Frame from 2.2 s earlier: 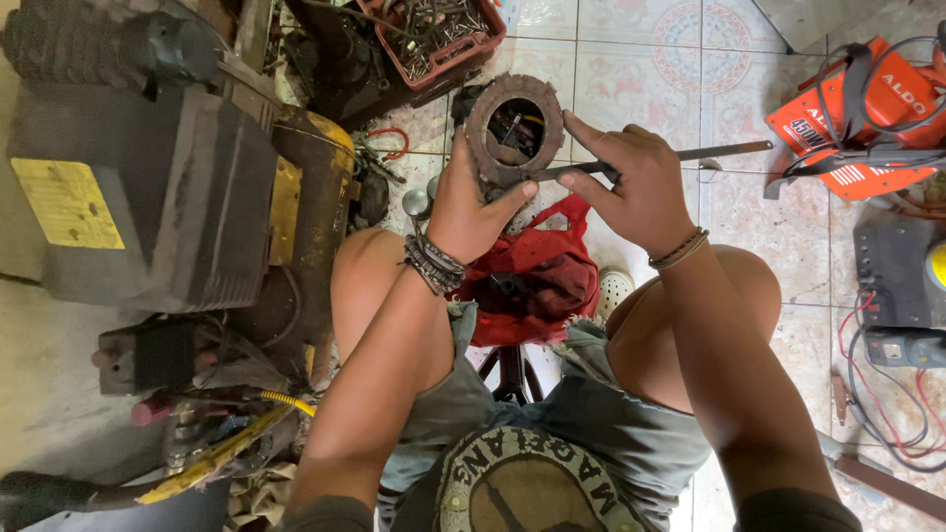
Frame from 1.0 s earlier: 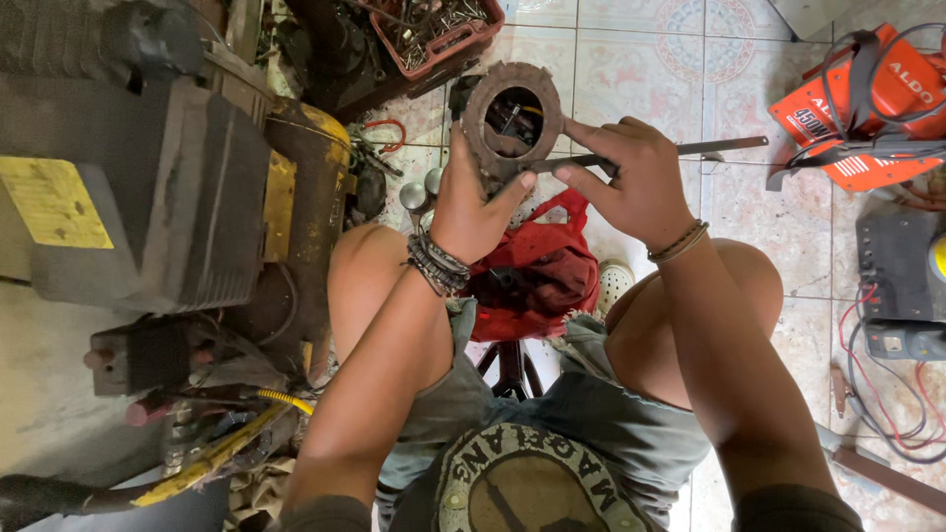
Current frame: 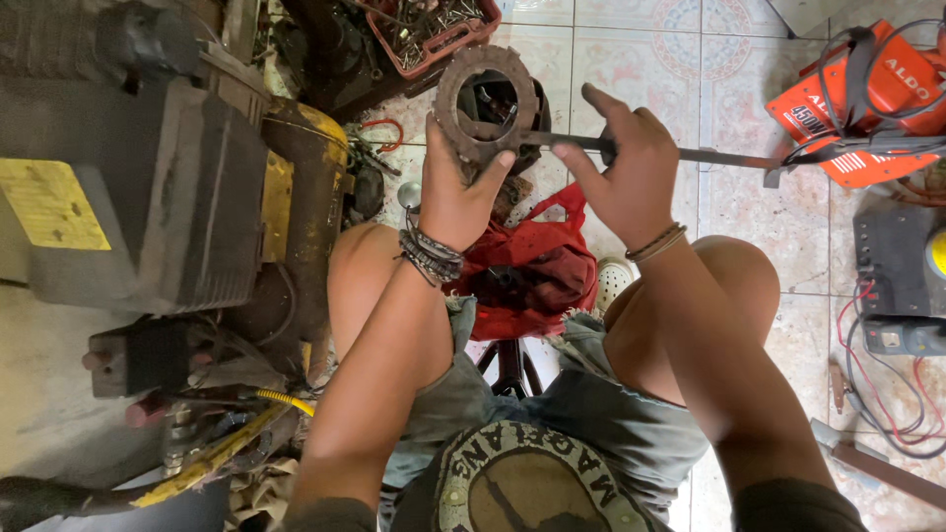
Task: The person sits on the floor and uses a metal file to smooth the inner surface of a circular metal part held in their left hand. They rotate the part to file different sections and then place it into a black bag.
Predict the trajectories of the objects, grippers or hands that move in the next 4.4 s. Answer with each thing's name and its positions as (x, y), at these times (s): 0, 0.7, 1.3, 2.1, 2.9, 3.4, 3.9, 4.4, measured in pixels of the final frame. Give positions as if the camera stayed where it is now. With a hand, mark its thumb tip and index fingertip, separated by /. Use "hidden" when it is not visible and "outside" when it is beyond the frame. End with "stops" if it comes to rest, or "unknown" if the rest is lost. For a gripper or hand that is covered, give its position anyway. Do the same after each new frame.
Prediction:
rusty toothed metal ring: (485, 103) (477, 99) (472, 98) (451, 94) (468, 95) (456, 92) (468, 94) (454, 90)
long thin metal file blade: (650, 151) (603, 179) (595, 193) (523, 198) (517, 188) stops
left hand: (507, 163)/(434, 117) (487, 146)/(420, 106) (483, 148)/(423, 110) (470, 131)/(447, 128) (482, 142)/(463, 128) (476, 137)/(452, 123) (483, 147)/(458, 124) (476, 142)/(447, 116)
right hand: (557, 155)/(586, 100) (546, 163)/(558, 189) (539, 167)/(544, 198) (521, 222)/(518, 174) (523, 212)/(510, 171) (519, 216)/(506, 174) (519, 208)/(505, 169) (516, 207)/(504, 170)

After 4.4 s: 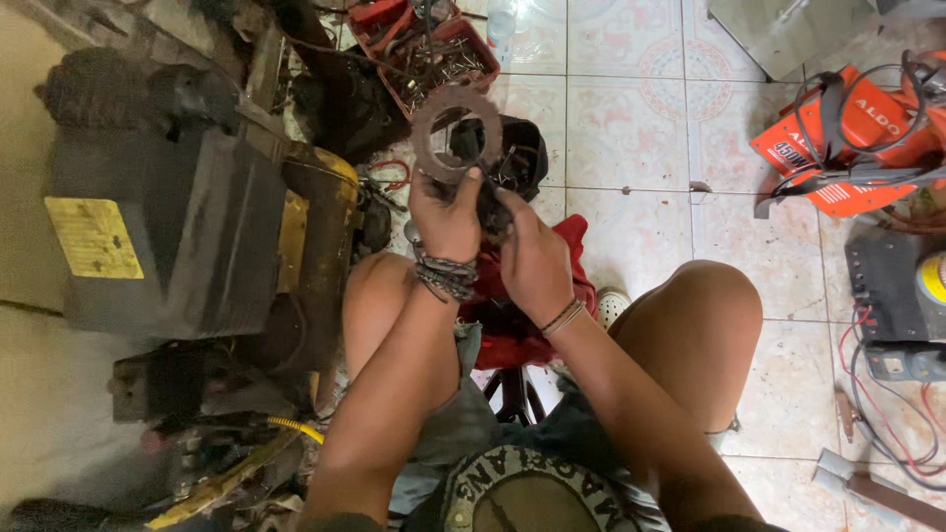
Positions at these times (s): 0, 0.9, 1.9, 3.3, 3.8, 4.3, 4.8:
left hand: (478, 180)/(451, 157) (459, 172)/(452, 161) (464, 178)/(455, 170) (455, 174)/(443, 164) (465, 175)/(455, 165) (459, 180)/(445, 163) (467, 183)/(453, 168)

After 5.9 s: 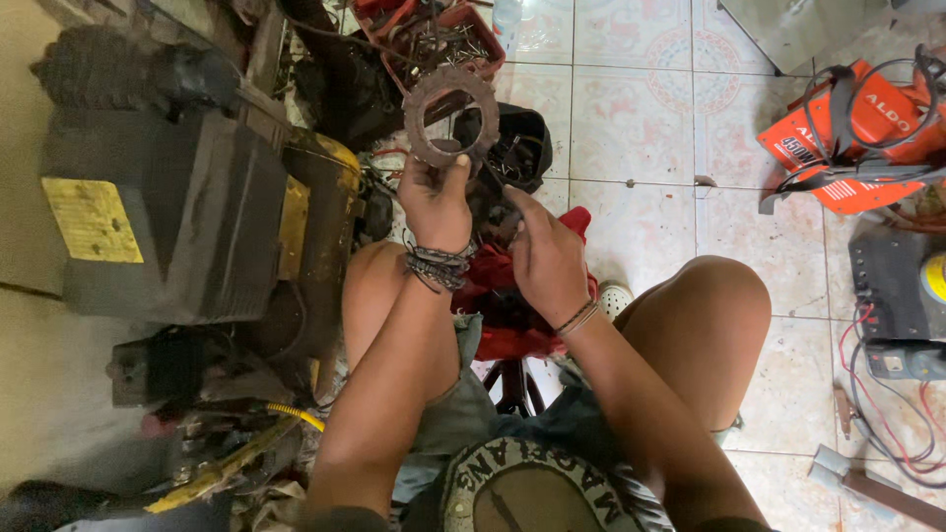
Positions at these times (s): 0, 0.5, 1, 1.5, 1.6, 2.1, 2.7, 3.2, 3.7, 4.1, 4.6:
rusty toothed metal ring: (451, 120) (450, 122) (461, 125) (465, 128) (464, 128) (459, 129) (463, 127) (462, 131) (465, 133) (456, 127) (470, 126)
left hand: (461, 166)/(448, 152) (462, 168)/(448, 153) (468, 169)/(459, 159) (466, 171)/(461, 160) (465, 173)/(458, 160) (462, 173)/(455, 160) (465, 171)/(459, 164) (463, 173)/(458, 171) (463, 174)/(458, 168) (462, 175)/(453, 160) (454, 168)/(461, 167)
right hand: (529, 236)/(512, 203) (527, 237)/(509, 200) (538, 220)/(529, 187) (528, 227)/(517, 191) (529, 224)/(517, 190) (532, 228)/(517, 193) (532, 228)/(521, 191) (529, 228)/(514, 193) (531, 229)/(517, 195) (518, 231)/(508, 194) (517, 229)/(508, 198)

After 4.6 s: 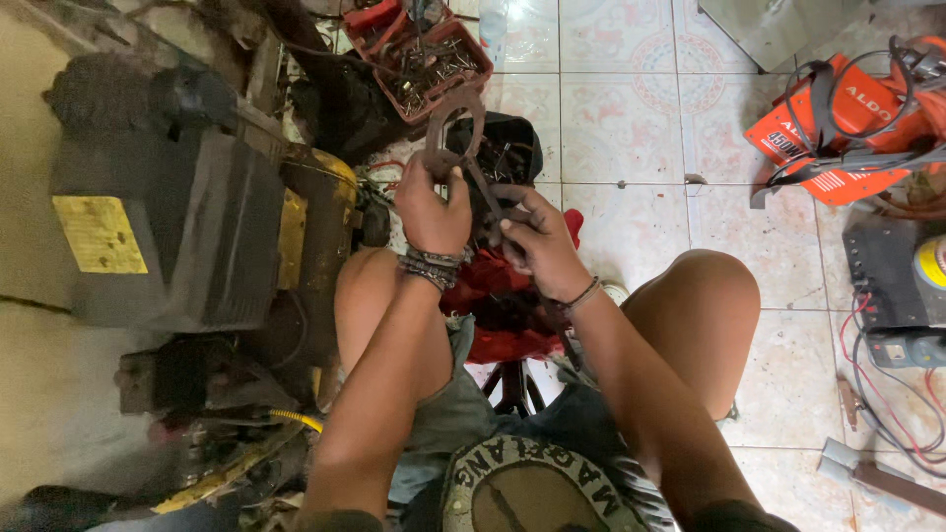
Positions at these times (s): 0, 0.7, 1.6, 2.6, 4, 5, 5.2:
rusty toothed metal ring: (455, 133) (463, 144) (487, 154) (499, 165) stops
long thin metal file blade: (503, 223) (611, 153) (623, 162) (623, 176) (631, 177) stops
left hand: (443, 173)/(448, 172) (458, 181)/(454, 170) (472, 189)/(475, 183) (499, 210)/(483, 180) (511, 210)/(489, 181) (511, 206)/(483, 173) (511, 203)/(483, 175)
right hand: (506, 230)/(496, 201) (550, 171)/(525, 167) (535, 198)/(525, 165) (541, 210)/(539, 166) (550, 208)/(548, 165) (543, 204)/(548, 168) (542, 200)/(547, 168)

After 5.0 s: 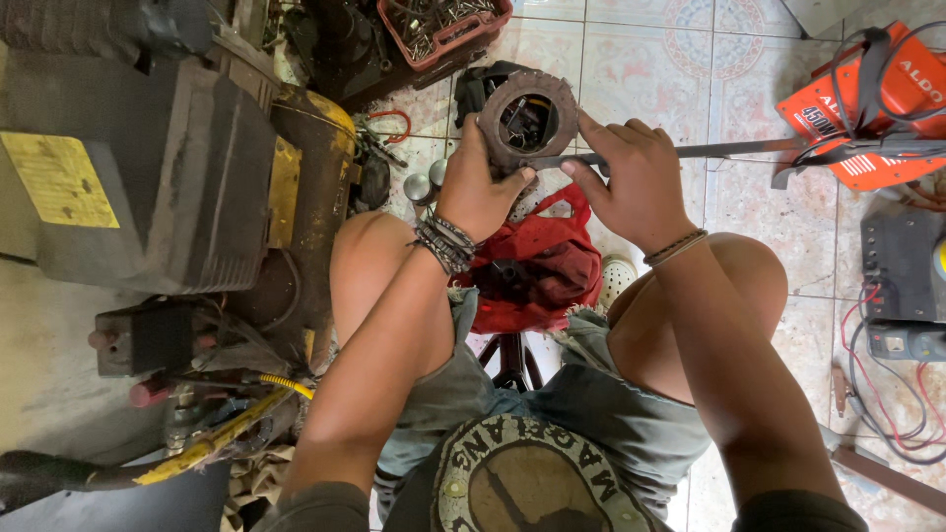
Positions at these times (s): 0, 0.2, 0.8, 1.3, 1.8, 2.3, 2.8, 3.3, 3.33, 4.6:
rusty toothed metal ring: (528, 121) (528, 121) (527, 120) (519, 116) (507, 111) (490, 99) (498, 102) (519, 116) (519, 117) (500, 113)
long thin metal file blade: (665, 152) (667, 156) (667, 150) (660, 153) (663, 147) (629, 152) (637, 148) (649, 157) stops
left hand: (530, 172)/(502, 131) (530, 168)/(501, 134) (533, 175)/(502, 131) (500, 148)/(485, 108) (486, 144)/(471, 111) (465, 138)/(469, 139) (476, 145)/(463, 116) (489, 152)/(456, 120) (488, 151)/(457, 119) (465, 142)/(464, 113)
right hand: (567, 173)/(576, 131) (567, 168)/(575, 131) (569, 169)/(572, 118) (562, 174)/(569, 114) (602, 132)/(614, 93) (579, 143)/(570, 137) (585, 138)/(576, 139) (593, 126)/(589, 124) (592, 127)/(588, 127) (608, 119)/(599, 123)

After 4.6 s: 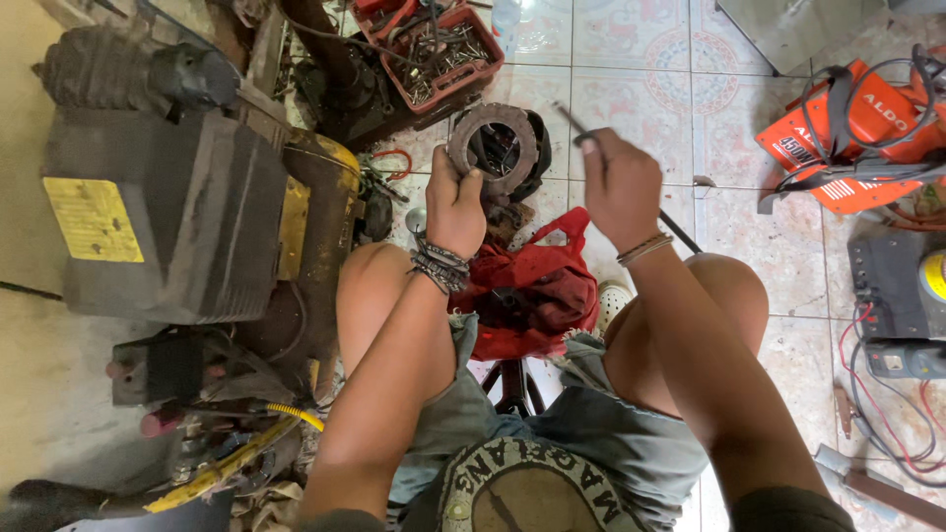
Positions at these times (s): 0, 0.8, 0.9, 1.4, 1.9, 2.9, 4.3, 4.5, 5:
rusty toothed metal ring: (494, 149) (501, 150) (501, 151) (502, 151) (500, 152) (510, 163) (517, 201) (520, 201) (507, 145)
long thin metal file blade: (628, 180) (617, 192) (616, 194) (612, 193) (613, 196) (621, 182) (630, 175) (633, 174) (606, 188)
left hand: (462, 176)/(460, 150) (478, 182)/(447, 155) (480, 183)/(449, 157) (478, 183)/(446, 156) (475, 183)/(442, 158) (481, 185)/(479, 155) (491, 203)/(482, 166) (494, 204)/(486, 165) (482, 176)/(467, 147)
right hand: (591, 152)/(584, 156) (568, 162)/(566, 167) (560, 168)/(564, 174) (566, 161)/(566, 168) (557, 167)/(559, 178) (571, 155)/(570, 165) (556, 183)/(571, 192) (567, 161)/(577, 170) (557, 172)/(562, 184)

